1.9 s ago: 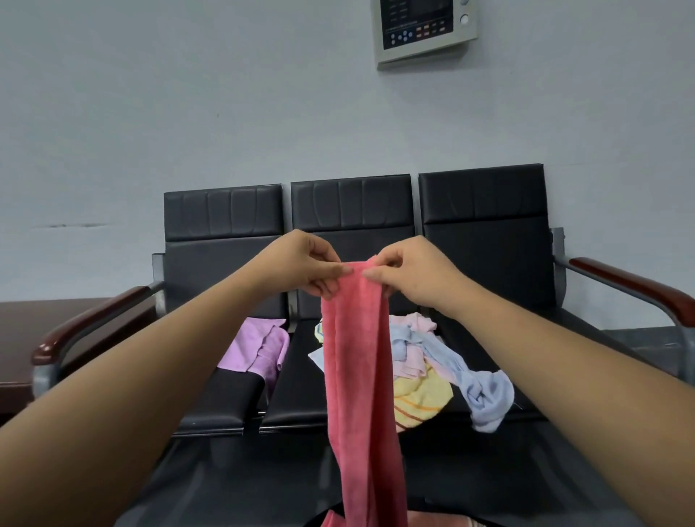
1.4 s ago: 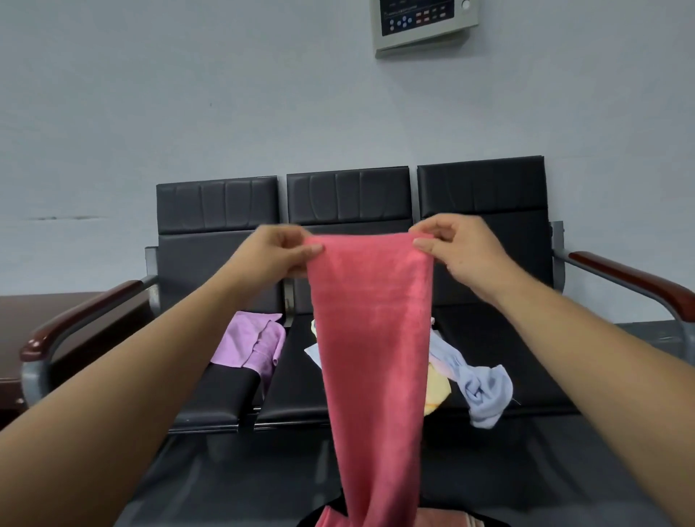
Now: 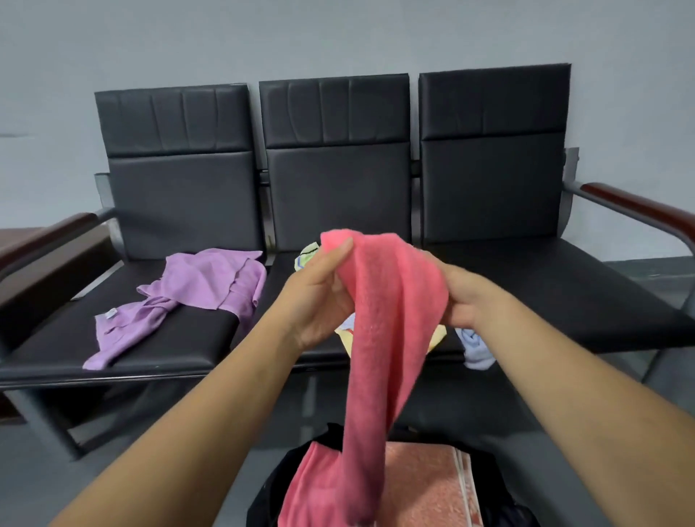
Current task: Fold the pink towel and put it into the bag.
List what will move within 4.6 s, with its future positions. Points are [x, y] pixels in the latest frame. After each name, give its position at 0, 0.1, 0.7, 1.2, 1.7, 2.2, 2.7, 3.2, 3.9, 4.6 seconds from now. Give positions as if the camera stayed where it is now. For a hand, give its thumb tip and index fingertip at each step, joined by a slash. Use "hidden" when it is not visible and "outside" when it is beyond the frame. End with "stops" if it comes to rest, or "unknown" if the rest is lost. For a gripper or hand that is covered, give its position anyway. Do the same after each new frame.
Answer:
bright pink towel: [386, 326] [385, 326] [377, 358] [378, 361] [363, 354] [374, 340] [382, 341] [380, 342] [378, 349] [383, 366]
left hand: [356, 241]/[379, 250] [347, 242]/[369, 249] [352, 306]/[357, 283] [344, 307]/[351, 305] [331, 295]/[342, 282] [335, 289]/[343, 287] [331, 283]/[334, 284] [328, 284]/[328, 284] [335, 292]/[337, 289] [361, 335]/[370, 325]
right hand: [399, 253]/[387, 273] [404, 256]/[384, 279] [398, 282]/[398, 278] [395, 319]/[386, 306] [402, 296]/[400, 283] [410, 281]/[411, 272] [412, 286]/[414, 281] [412, 289]/[410, 284] [401, 298]/[402, 288] [403, 281]/[397, 277]

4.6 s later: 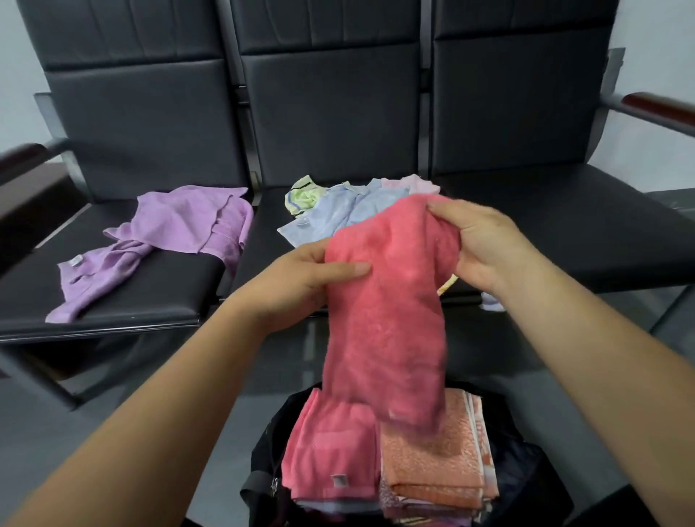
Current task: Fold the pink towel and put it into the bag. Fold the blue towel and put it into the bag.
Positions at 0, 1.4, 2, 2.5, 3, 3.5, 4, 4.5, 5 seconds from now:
bright pink towel: [389, 310] [364, 282] hidden [310, 351] [327, 442] [314, 505] stops
light blue towel: [492, 302] [492, 302] [492, 302] [492, 302] [492, 302] [492, 302] [492, 302] [416, 152] [398, 108]
left hand: [369, 275]/[379, 262] [326, 227]/[324, 229] [308, 224]/[307, 216] [296, 303]/[296, 274] [301, 396]/[292, 372] [325, 280]/[331, 280] [357, 258]/[349, 241] [351, 264]/[345, 259] [368, 192]/[365, 170]
right hand: [421, 206]/[412, 202] [415, 231]/[409, 228] [418, 209]/[416, 210] [374, 319]/[376, 283] [377, 414]/[380, 405] [407, 275]/[401, 274] [425, 235]/[437, 223] [396, 211]/[392, 213] [369, 148]/[363, 152]

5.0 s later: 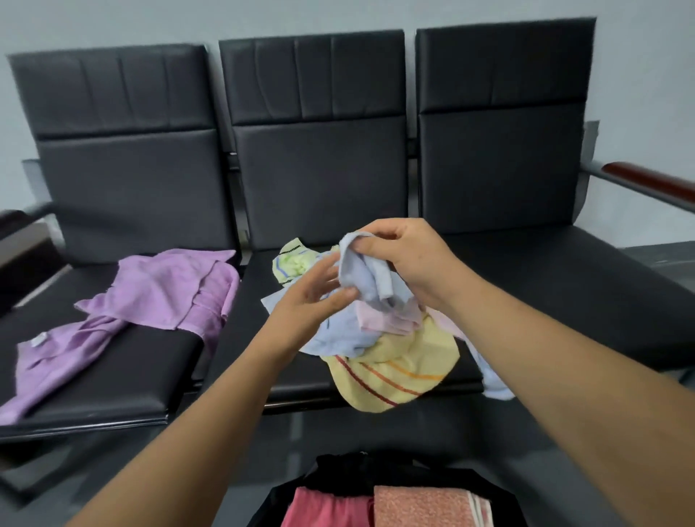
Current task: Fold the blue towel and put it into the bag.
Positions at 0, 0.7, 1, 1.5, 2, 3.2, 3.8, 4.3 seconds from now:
light blue towel: [380, 283] [405, 296] [428, 400] [418, 441] outside [383, 452] [354, 514] [370, 424]
left hand: [355, 287]/[352, 259] [288, 143]/[256, 173] [210, 155]/[162, 191] [126, 127]/[141, 82] [338, 102]/[319, 146] [245, 144]/[231, 149] [308, 147]/[312, 147] [335, 332]/[366, 309]
right hand: [355, 242]/[349, 245] [485, 68]/[475, 112] [547, 60]/[544, 89] [594, 34]/[577, 33] [369, 99]/[374, 166] [493, 118]/[500, 111] [382, 175]/[382, 167] [397, 260]/[399, 258]

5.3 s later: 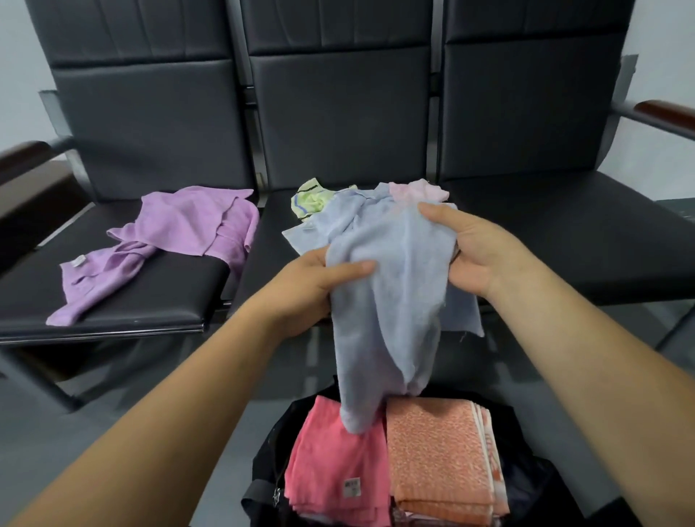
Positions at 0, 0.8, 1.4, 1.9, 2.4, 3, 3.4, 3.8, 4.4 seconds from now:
light blue towel: [391, 304] [379, 289] [390, 298] [381, 293] [388, 291] [382, 298] [392, 327] [360, 276] [382, 287]
left hand: [374, 270]/[381, 262] [329, 216]/[348, 206] [322, 218]/[338, 210] [327, 228]/[332, 212] [338, 233]/[339, 215] [370, 231]/[358, 219] [385, 308]/[388, 299] [331, 210]/[350, 213] [343, 253]/[347, 257]
right hand: [415, 202]/[406, 197] [425, 227]/[408, 208] [444, 214]/[432, 205] [438, 218]/[423, 212] [447, 214]/[435, 206] [379, 282]/[391, 198] [419, 216]/[422, 191] [414, 234]/[407, 214] [425, 244]/[427, 222]

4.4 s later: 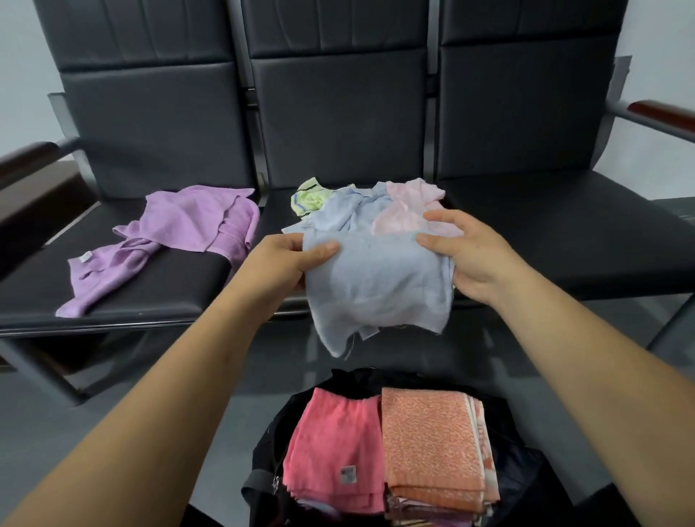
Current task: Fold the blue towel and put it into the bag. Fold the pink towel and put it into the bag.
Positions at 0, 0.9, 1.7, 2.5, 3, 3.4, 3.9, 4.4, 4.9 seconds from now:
light blue towel: [378, 283] [383, 285] [374, 308] [308, 411] stops
pale pink towel: [410, 209] [410, 209] [410, 209] [410, 209] [410, 209] [410, 209] [409, 115] hidden hidden
left hand: [336, 246]/[340, 250] [329, 249]/[331, 237] [321, 266]/[323, 235] [292, 387]/[283, 375] [337, 275]/[340, 275] [378, 274]/[363, 245] [380, 256]/[362, 232] [436, 61]/[418, 45] outside
right hand: [415, 238]/[417, 217] [421, 241]/[419, 219] [416, 270]/[410, 263] [386, 390]/[387, 391] [406, 279]/[403, 275] [409, 236]/[426, 222] [417, 181]/[422, 191] outside outside

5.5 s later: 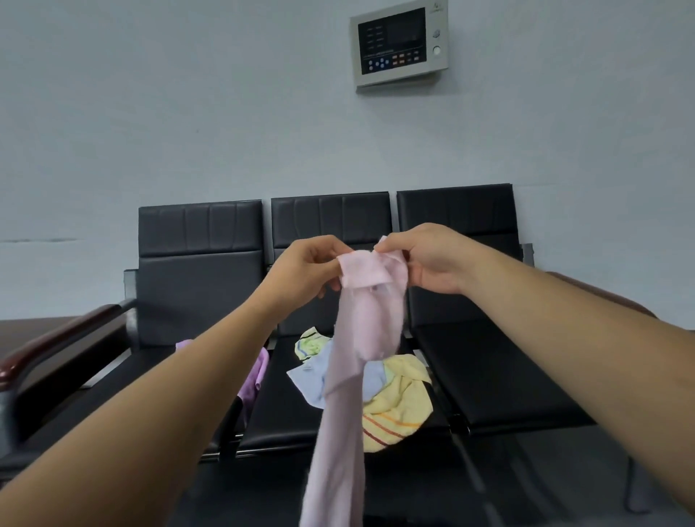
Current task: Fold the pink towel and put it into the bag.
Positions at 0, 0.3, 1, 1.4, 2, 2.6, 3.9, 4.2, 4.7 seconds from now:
pale pink towel: [356, 359] [354, 372] [332, 413] [335, 399] [361, 422] [350, 414] [362, 383] [353, 385] [354, 386]
left hand: [345, 262]/[353, 267] [276, 272]/[282, 282] [248, 306]/[249, 321] [244, 308]/[245, 320] [316, 315]/[319, 317] [345, 296]/[346, 305] [319, 271]/[315, 272] [333, 265]/[330, 267] [351, 366]/[354, 363]
right hand: [377, 250]/[371, 254] [428, 275]/[428, 269] [423, 345]/[411, 337] [419, 331]/[408, 327] [390, 307]/[390, 309] [360, 310]/[352, 309] [396, 278]/[399, 263] [366, 279]/[360, 275] [365, 277]/[357, 271]

